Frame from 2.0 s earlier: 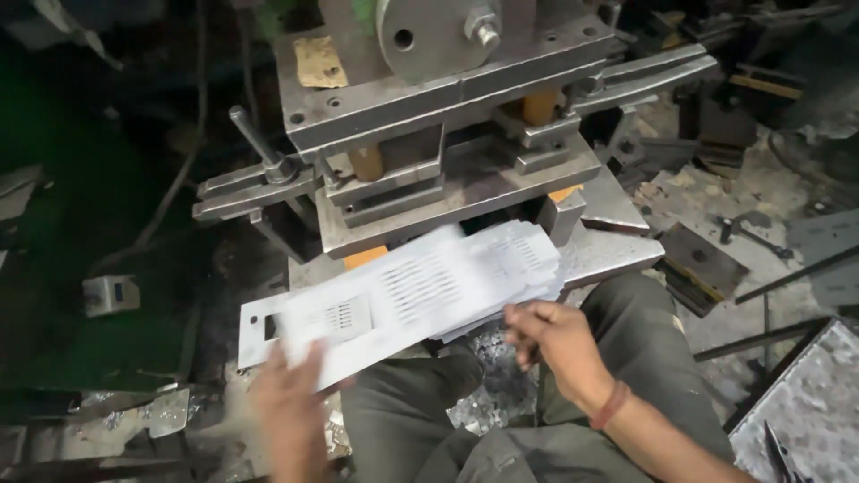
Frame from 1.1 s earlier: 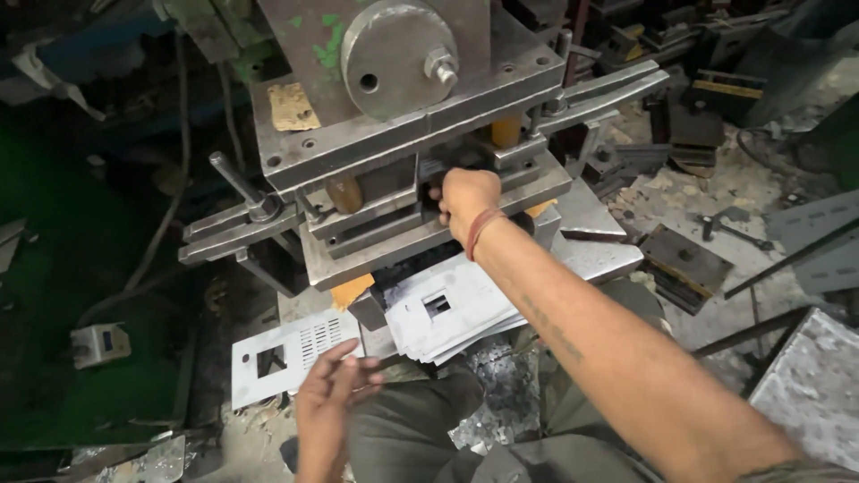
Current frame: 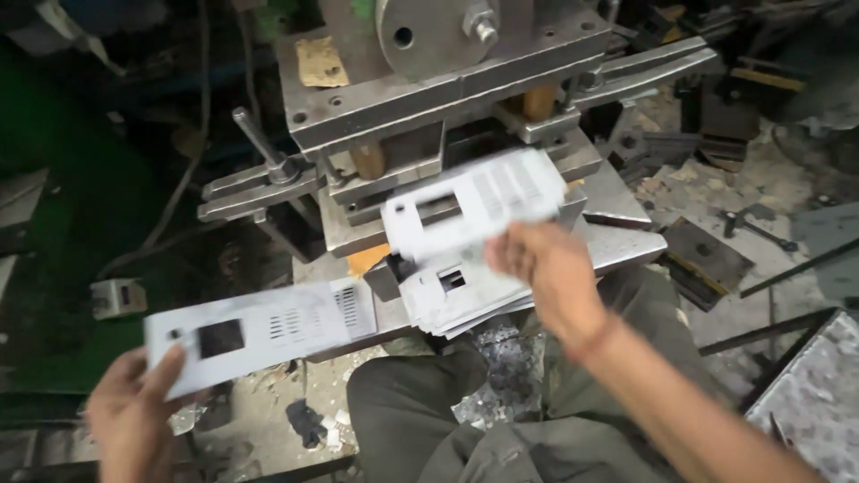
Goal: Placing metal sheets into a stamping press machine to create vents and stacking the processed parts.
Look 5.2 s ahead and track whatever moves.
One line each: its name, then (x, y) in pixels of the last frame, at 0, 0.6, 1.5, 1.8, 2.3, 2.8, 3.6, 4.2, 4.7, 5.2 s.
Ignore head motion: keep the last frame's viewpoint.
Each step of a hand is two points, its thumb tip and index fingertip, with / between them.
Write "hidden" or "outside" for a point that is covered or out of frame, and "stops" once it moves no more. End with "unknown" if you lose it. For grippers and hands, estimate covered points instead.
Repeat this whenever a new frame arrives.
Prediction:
vented metal sheet: (472, 204) (474, 230) (475, 269) (475, 269) (475, 269) (475, 269) hidden hidden hidden hidden
vented metal sheet: (244, 334) (473, 233) (465, 133) (462, 132) (461, 147) (460, 161) (480, 272) stops
vented metal sheet: (342, 314) (342, 314) (342, 314) (342, 314) (342, 314) (310, 319) (251, 349) (480, 199) (460, 144) (459, 140)
left hand: (174, 355)/(167, 350) (414, 257)/(412, 250) (325, 390)/(335, 373) (334, 394)/(341, 377) (244, 332)/(211, 333) (248, 332)/(248, 333) (175, 369)/(166, 369) (409, 227)/(410, 223) (406, 323)/(411, 306) (320, 333)/(317, 322)
right hand: (517, 228)/(501, 230) (521, 258)/(504, 255) (489, 151)/(480, 143) (483, 153)/(466, 149) (485, 159)/(467, 160) (489, 169)/(475, 174) (499, 337)/(492, 341) (513, 219)/(510, 219) (488, 157)/(472, 151) (478, 159)/(460, 156)

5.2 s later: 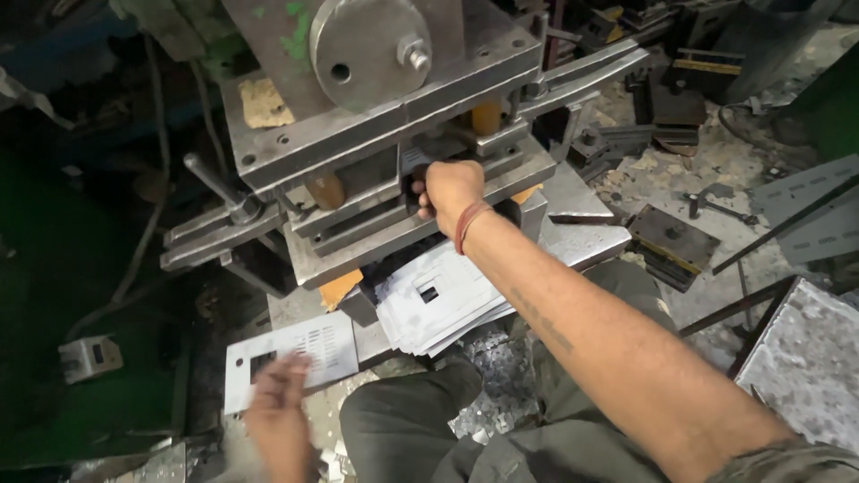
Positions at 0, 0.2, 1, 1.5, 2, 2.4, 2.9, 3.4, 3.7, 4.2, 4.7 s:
vented metal sheet: (416, 161) (421, 176) (441, 242) (445, 265) (449, 286) (449, 286) (449, 286) (449, 286) (449, 286) hidden hidden
vented metal sheet: (291, 357) (291, 357) (376, 290) (440, 240) (430, 190) (418, 161) (418, 156) (424, 195) (428, 221) (463, 280) (465, 283)
stack of vented metal sheets: (450, 294) (450, 294) (450, 294) (450, 294) (450, 294) (450, 294) (450, 294) (450, 294) (450, 294) (450, 294) (468, 287)
left hand: (301, 368)/(297, 357) (231, 382)/(189, 389) unknown
right hand: (438, 176)/(421, 176) (439, 178)/(420, 175) (477, 262)/(472, 271) (480, 268)/(472, 271) (464, 195)/(453, 194) (444, 171)/(433, 163) (439, 176)/(425, 175) (439, 171)/(423, 170) (477, 223)/(461, 226) (565, 263)/(568, 260) (523, 270)/(532, 257)

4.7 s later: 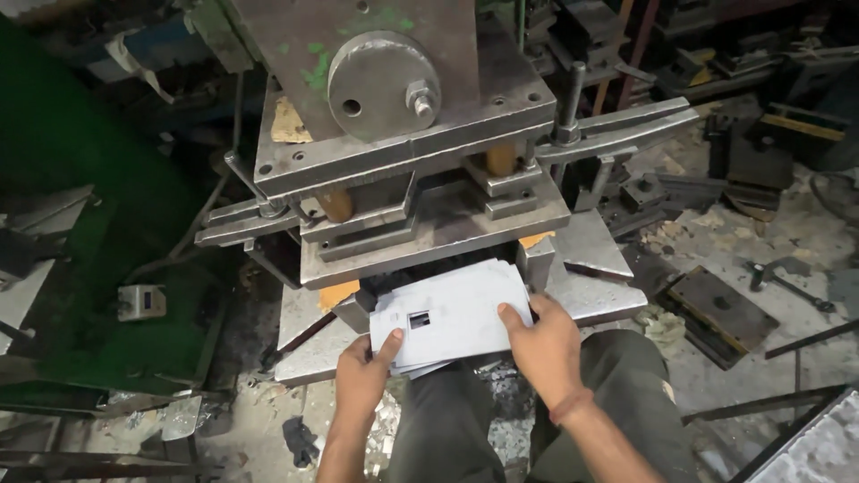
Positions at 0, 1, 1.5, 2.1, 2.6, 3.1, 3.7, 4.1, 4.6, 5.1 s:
stack of vented metal sheets: (451, 319) (448, 352) (460, 396) (443, 381) (451, 421) (463, 309) (465, 310) (463, 298) (463, 314) (442, 307)
left hand: (395, 335)/(388, 343) (389, 359)/(381, 360) (403, 409)/(399, 393) (380, 374)/(362, 366) (374, 426)/(352, 409) (398, 340)/(373, 308) (421, 331)/(389, 287) (418, 309)/(369, 275) (409, 323)/(404, 300) (405, 313)/(404, 298)
right hand: (505, 314)/(521, 302) (516, 344)/(520, 343) (518, 377)/(523, 384) (483, 376)/(493, 366) (517, 443)/(518, 407) (523, 340)/(534, 304) (513, 326)/(529, 259) (488, 314)/(526, 256) (509, 323)/(520, 281) (447, 322)/(460, 264)

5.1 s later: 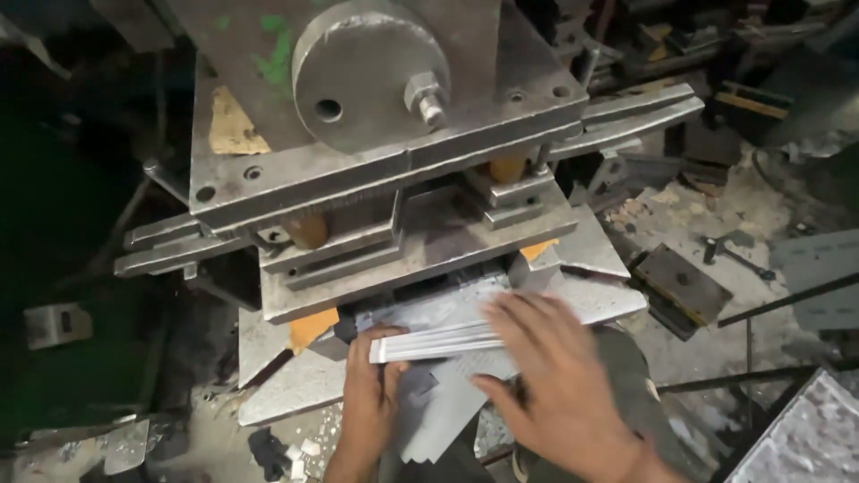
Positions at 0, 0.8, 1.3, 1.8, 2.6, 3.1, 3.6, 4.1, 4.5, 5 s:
stack of vented metal sheets: (450, 342) (642, 372) outside outside hidden hidden hidden hidden hidden outside
stack of vented metal sheets: (440, 380) (440, 380) (440, 380) (465, 364) (448, 419) (504, 363) (506, 311) (506, 306) (510, 318) (618, 462)
left hand: (407, 353)/(402, 332) (536, 340)/(520, 266) unknown
right hand: (471, 377)/(486, 307) (637, 370)/(641, 365) outside outside (504, 390)/(508, 378) (566, 386)/(576, 332) (561, 337)/(580, 275) (553, 322)/(590, 259) (576, 324)/(580, 302) (688, 425)/(691, 430)

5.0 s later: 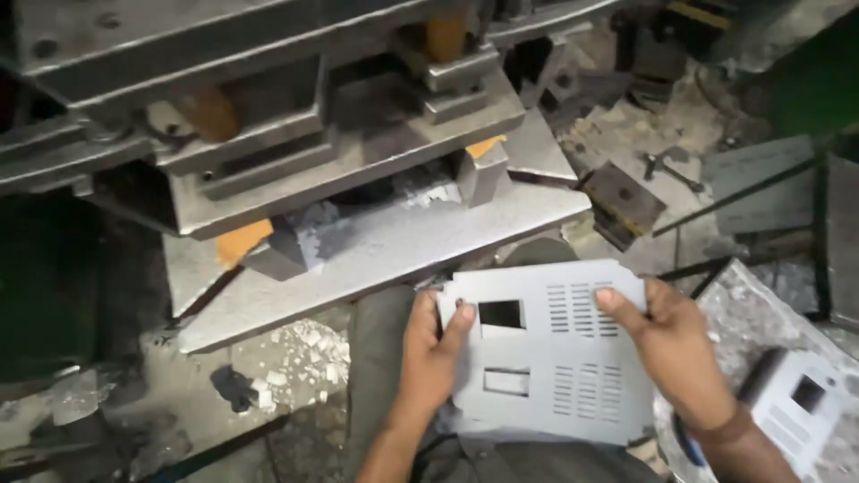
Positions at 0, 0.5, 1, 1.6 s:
stack of vented metal sheets: (544, 353) (524, 359) (535, 379) (537, 377)
left hand: (465, 324)/(459, 315) (463, 388)/(440, 321) (460, 436)/(455, 358) (463, 438)/(464, 371)
right hand: (605, 311)/(607, 316) (574, 365)/(577, 335) (538, 324)/(531, 280) (538, 316)/(535, 317)

